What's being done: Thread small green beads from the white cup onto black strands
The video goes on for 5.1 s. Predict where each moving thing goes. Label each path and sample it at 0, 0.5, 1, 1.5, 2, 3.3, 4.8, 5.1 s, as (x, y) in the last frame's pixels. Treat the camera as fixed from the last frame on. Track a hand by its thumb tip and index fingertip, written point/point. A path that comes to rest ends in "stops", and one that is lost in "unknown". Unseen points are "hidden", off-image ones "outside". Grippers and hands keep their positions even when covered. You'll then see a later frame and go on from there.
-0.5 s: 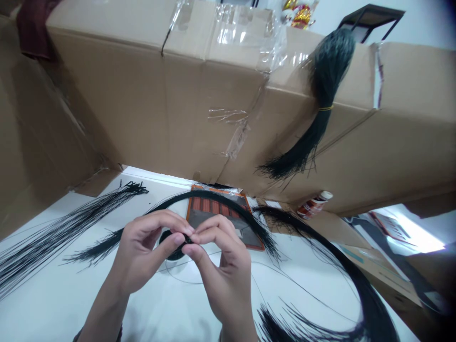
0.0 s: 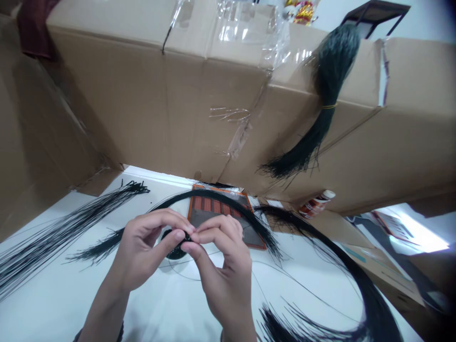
black strand with green beaded end: (187, 237) (182, 238) (182, 240) (179, 245) (181, 246) (182, 235) (191, 276) (201, 269)
left hand: (185, 229)/(192, 236) (182, 237)/(184, 231) (179, 235)/(184, 237) (180, 238)/(181, 243) (180, 240)/(182, 245) (176, 230)/(182, 237) (185, 274)/(189, 281) (193, 267)/(201, 265)
right hand: (187, 235)/(191, 246) (181, 237)/(187, 248) (180, 237)/(185, 246) (176, 242)/(184, 250) (177, 243)/(183, 248) (188, 232)/(187, 243) (184, 276)/(185, 291) (196, 267)/(200, 287)

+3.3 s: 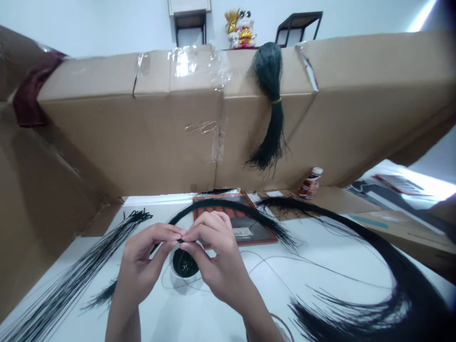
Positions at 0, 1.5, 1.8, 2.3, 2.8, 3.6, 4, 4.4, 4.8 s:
black strand with green beaded end: (180, 241) (192, 272) (199, 262) (189, 278) (188, 295) (189, 293) (188, 285) (194, 269) (244, 229)
left hand: (175, 239)/(180, 242) (186, 271)/(192, 278) (190, 262)/(198, 259) (186, 271)/(189, 264) (181, 283)/(189, 286) (184, 280)/(188, 283) (182, 271)/(188, 273) (188, 269)/(192, 253) (224, 249)/(230, 255)
right hand: (186, 237)/(185, 247) (187, 275)/(190, 288) (194, 262)/(201, 279) (196, 279)/(199, 295) (197, 293)/(198, 303) (199, 288)/(203, 301) (206, 286)/(200, 299) (198, 269)/(197, 286) (245, 230)/(241, 229)

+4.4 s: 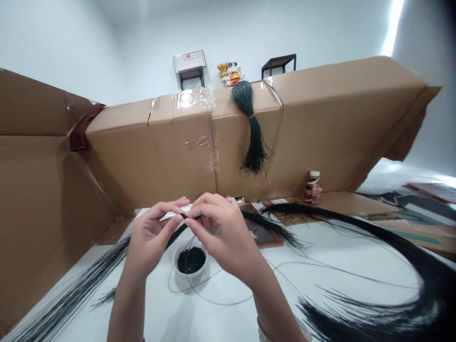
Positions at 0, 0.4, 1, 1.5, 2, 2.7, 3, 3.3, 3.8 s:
black strand with green beaded end: (184, 216) (219, 193) (246, 188) (250, 188) (243, 191) (221, 205) (217, 209) (217, 205) (226, 199)
left hand: (179, 212)/(183, 211) (206, 207)/(216, 222) (220, 225)/(225, 234) (225, 266)/(221, 265) (220, 253)/(218, 260) (202, 257)/(200, 261) (198, 256)/(196, 261) (199, 261)/(196, 263) (202, 259)/(198, 265)
right hand: (186, 215)/(185, 225) (217, 187)/(217, 191) (244, 180)/(245, 184) (250, 180)/(251, 182) (243, 182)/(241, 187) (217, 194)/(214, 201) (213, 197)/(209, 206) (214, 195)/(210, 203) (223, 185)/(222, 188)

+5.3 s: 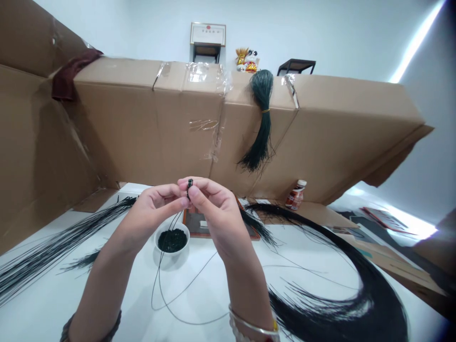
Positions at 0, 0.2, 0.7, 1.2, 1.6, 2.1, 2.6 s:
left hand: (194, 195)/(198, 198) (194, 195)/(193, 200) (194, 204)/(188, 199) (193, 200)/(185, 194) (191, 205)/(186, 197) (189, 198)/(183, 193) (188, 192)/(184, 187)
right hand: (186, 186)/(182, 186) (191, 184)/(190, 176) (206, 181)/(201, 185) (201, 180)/(199, 185) (200, 182)/(196, 186) (193, 184)/(194, 184) (184, 193)/(185, 200)

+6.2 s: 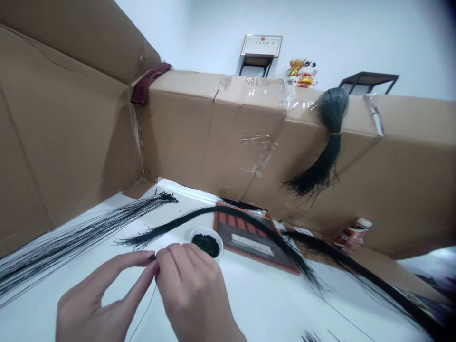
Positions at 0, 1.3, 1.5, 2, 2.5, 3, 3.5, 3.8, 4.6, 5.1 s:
black strand with green beaded end: (155, 257) (153, 253) (154, 251) (157, 251) (155, 253) (156, 257) (158, 245) (164, 240) (168, 259) (175, 256)
left hand: (150, 261)/(143, 257) (151, 253)/(145, 255) (153, 252)/(147, 250) (154, 249)/(146, 245) (152, 253)/(142, 248) (148, 252)/(145, 252) (158, 251)/(155, 236) (166, 255)/(162, 262) (162, 257)/(158, 272) (168, 262)/(165, 273)
right hand: (172, 258)/(160, 274) (163, 250)/(161, 264) (166, 250)/(161, 264) (171, 252)/(165, 265) (170, 254)/(162, 263) (166, 254)/(160, 267) (161, 249)/(162, 253) (164, 248)/(169, 253) (175, 261)/(178, 259) (179, 255)/(177, 273)

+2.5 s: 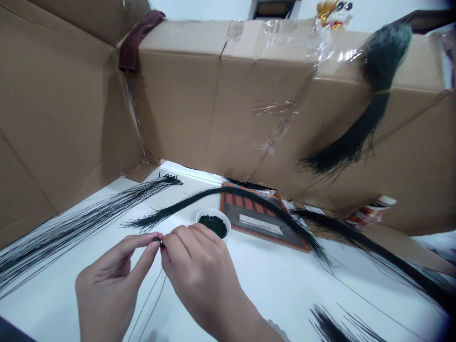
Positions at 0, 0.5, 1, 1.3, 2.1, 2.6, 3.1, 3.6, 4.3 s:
black strand with green beaded end: (159, 241) (160, 246) (162, 233) (168, 228) (172, 250) (181, 246) (175, 245) (178, 249) (171, 256)
left hand: (155, 241)/(145, 236) (150, 241)/(148, 241) (161, 241)/(159, 223) (170, 245)/(167, 249) (166, 247)/(164, 261) (173, 253)/(171, 262) (164, 248)/(163, 258) (168, 250)/(167, 266) (163, 257)/(162, 271)
right hand: (176, 243)/(167, 252) (170, 243)/(165, 257) (165, 237)/(166, 242) (168, 236)/(174, 242) (180, 255)/(184, 250) (184, 247)/(183, 267) (197, 226)/(202, 239) (186, 234)/(205, 260) (177, 243)/(196, 273)

